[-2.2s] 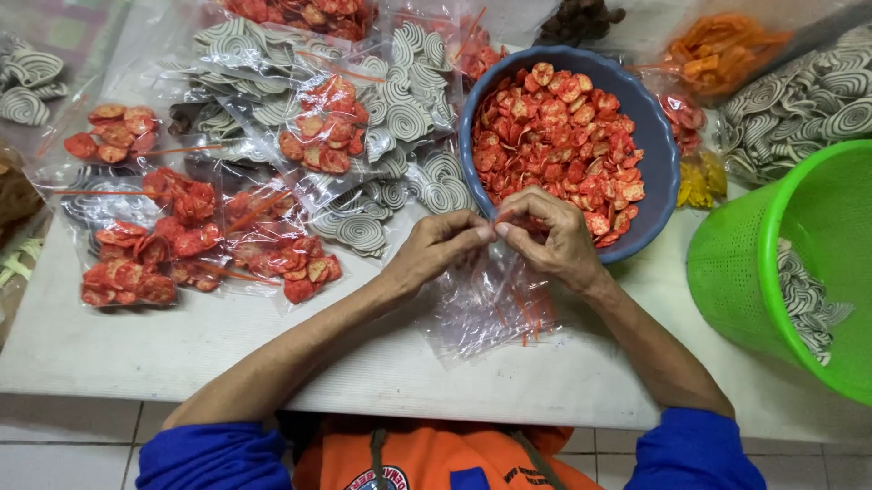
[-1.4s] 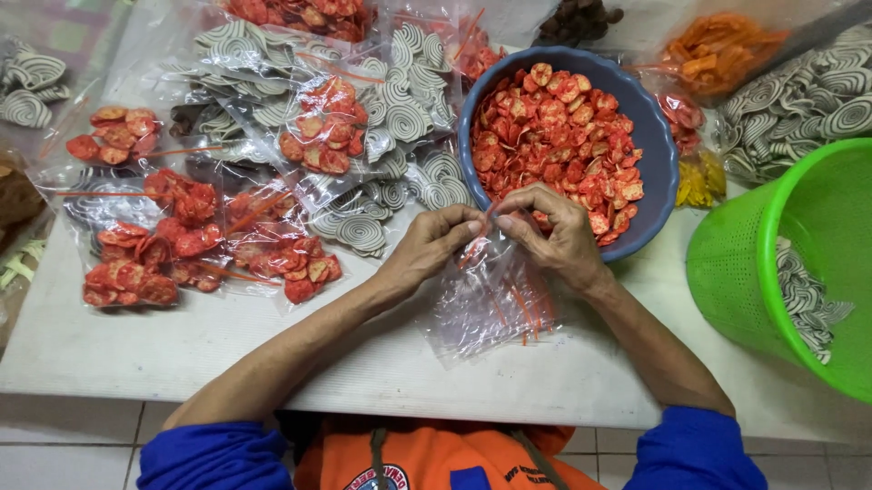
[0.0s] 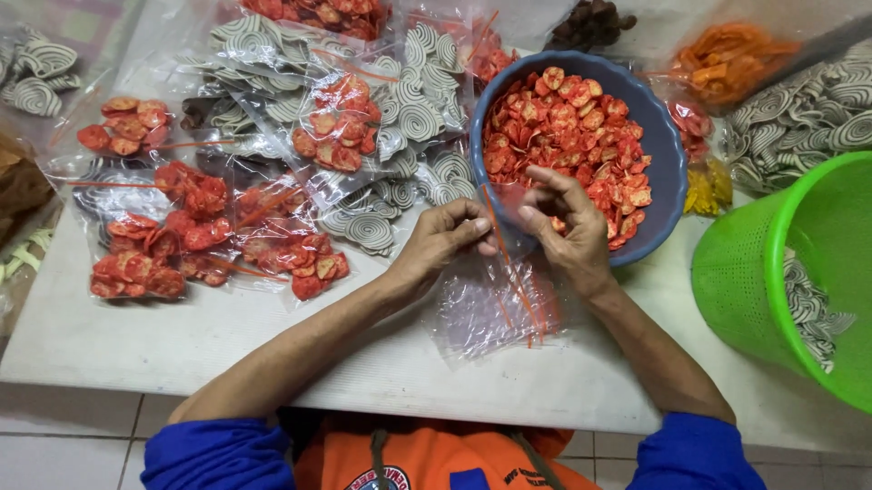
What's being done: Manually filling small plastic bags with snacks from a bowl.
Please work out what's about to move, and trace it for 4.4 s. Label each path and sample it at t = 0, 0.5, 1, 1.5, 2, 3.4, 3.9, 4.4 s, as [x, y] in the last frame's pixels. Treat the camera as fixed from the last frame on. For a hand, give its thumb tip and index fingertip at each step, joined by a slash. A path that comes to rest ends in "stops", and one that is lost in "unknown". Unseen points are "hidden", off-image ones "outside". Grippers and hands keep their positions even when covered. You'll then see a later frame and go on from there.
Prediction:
left hand: [487, 221]/[494, 219] [492, 221]/[496, 221] [503, 229]/[500, 216] [488, 227]/[496, 231] [485, 220]/[494, 229] [497, 243]/[499, 242] [513, 244]/[507, 195] [493, 259]/[514, 198]
right hand: [523, 210]/[534, 167] [499, 229]/[504, 218] [508, 224]/[505, 221] [505, 226]/[501, 226] [514, 223]/[511, 223] [510, 225]/[511, 208] [519, 239]/[503, 220] [525, 243]/[509, 237]

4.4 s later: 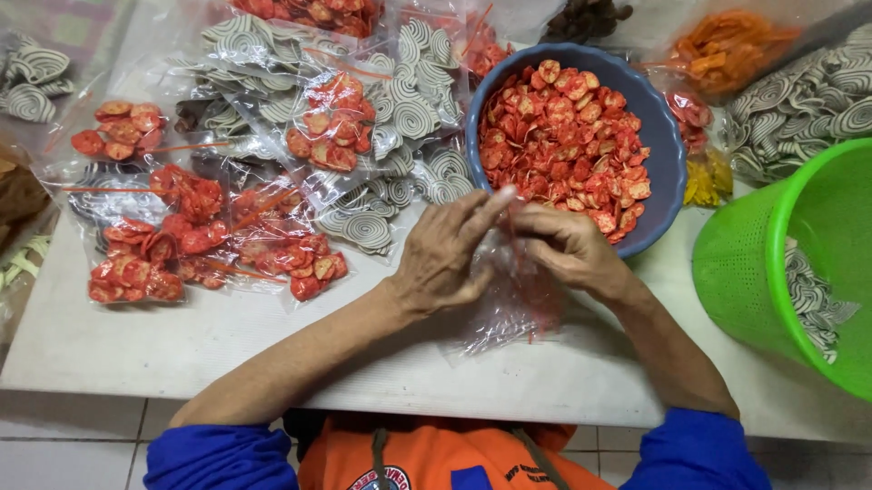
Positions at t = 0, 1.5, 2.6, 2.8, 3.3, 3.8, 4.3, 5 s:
small clear zip bag: [504, 238] [506, 239] [511, 151] [512, 155] [503, 168] [506, 195] [502, 214] [508, 213]
left hand: [489, 257]/[507, 196] [509, 279]/[517, 187] [535, 171]/[522, 107] [530, 172]/[518, 109] [503, 195]/[513, 124] [506, 215]/[516, 155] [518, 231]/[511, 177] [529, 235]/[517, 181]
right hand: [520, 241]/[503, 235] [509, 240]/[496, 230] [528, 143]/[514, 134] [520, 144]/[511, 133] [518, 166]/[507, 159] [565, 149]/[569, 122] [593, 54]/[594, 45] [530, 90]/[546, 101]

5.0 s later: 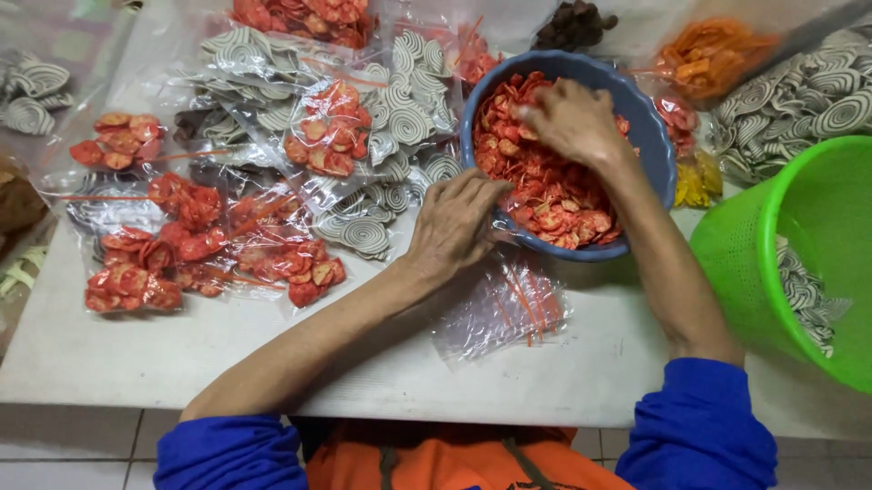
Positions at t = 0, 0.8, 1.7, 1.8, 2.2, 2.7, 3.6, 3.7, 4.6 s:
small clear zip bag: [499, 220] [508, 189] stops
left hand: [520, 241]/[507, 190] [510, 210]/[514, 146] [499, 216]/[495, 144] [497, 217]/[495, 143] [500, 215]/[495, 145] [499, 215]/[494, 147] [496, 214]/[493, 147] [497, 215]/[495, 145] [504, 215]/[500, 149]
right hand: [517, 104]/[533, 113] [554, 140]/[544, 134] [525, 166]/[523, 168] [523, 170]/[522, 167] [522, 176]/[520, 174] [514, 164]/[512, 155] [536, 144]/[534, 142] [539, 145]/[536, 139] [540, 152]/[539, 151]

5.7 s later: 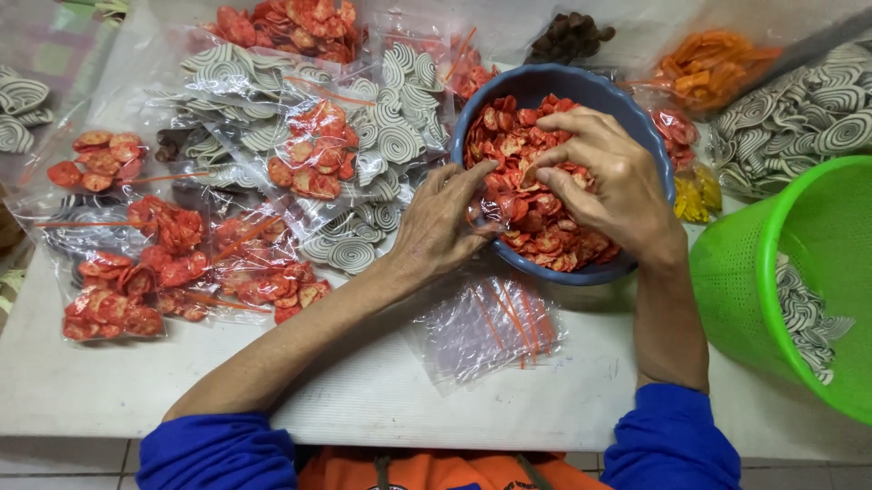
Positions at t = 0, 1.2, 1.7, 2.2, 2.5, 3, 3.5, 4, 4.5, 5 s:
right hand: [541, 170]/[540, 166] [520, 189]/[514, 183] [536, 186]/[536, 186] [536, 202]/[538, 198] [546, 170]/[549, 166] [497, 200]/[496, 198] [537, 177]/[538, 178] [557, 189]/[552, 191] [555, 205]/[556, 203] [550, 188]/[553, 189]

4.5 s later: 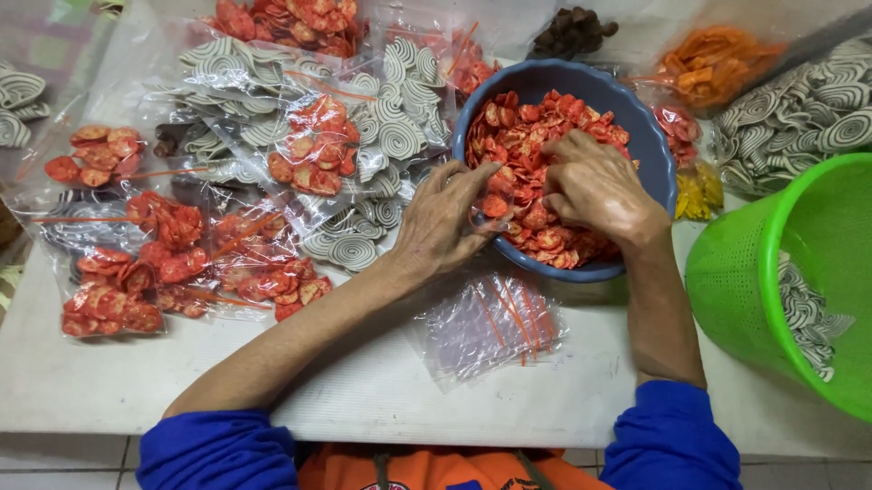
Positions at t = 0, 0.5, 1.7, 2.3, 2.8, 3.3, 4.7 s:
left hand: [498, 227]/[495, 167] [500, 229]/[496, 166] [496, 229]/[492, 163] [497, 227]/[494, 163] [496, 227]/[495, 165] [485, 229]/[485, 187] [494, 217]/[497, 157]
right hand: [556, 202]/[557, 199] [551, 185]/[554, 186] [544, 169]/[550, 162] [494, 197]/[499, 190] [490, 198]/[489, 193] [481, 219]/[477, 215] [505, 199]/[496, 200]

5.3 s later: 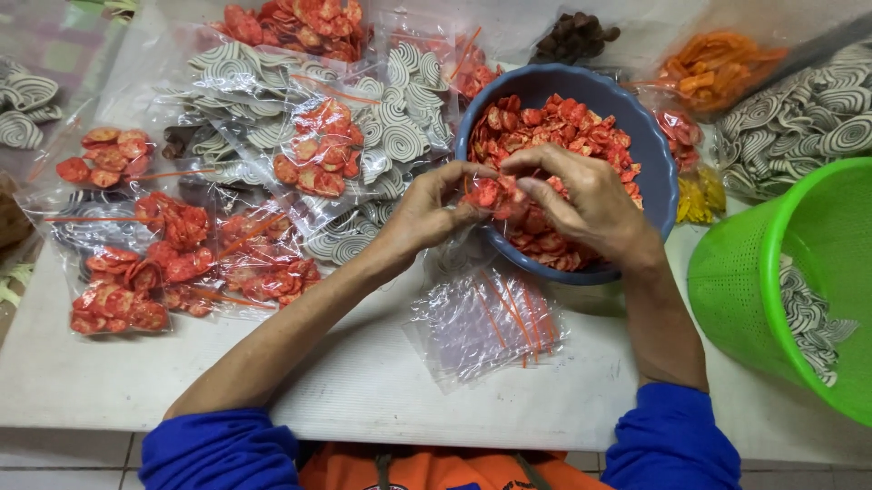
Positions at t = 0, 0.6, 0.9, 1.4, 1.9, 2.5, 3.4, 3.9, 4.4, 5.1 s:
small clear zip bag: [493, 207] [495, 205] [492, 203] [497, 198] [494, 201] [500, 199] [497, 198] [506, 191] [516, 194] [503, 271]
left hand: [495, 212]/[499, 166] [495, 210]/[502, 164] [496, 202]/[500, 160] [496, 194]/[498, 156] [498, 209]/[496, 161] [496, 184]/[497, 161] [475, 173]/[482, 167] [484, 171]/[488, 162] [467, 165]/[480, 169] [472, 168]/[483, 169]
right hand: [519, 178]/[504, 167] [524, 191]/[521, 190] [520, 190]/[512, 186] [536, 174]/[519, 162] [518, 193]/[497, 179] [518, 186]/[499, 169] [522, 185]/[506, 169] [535, 192]/[519, 174] [550, 168]/[536, 156] [538, 235]/[516, 229]

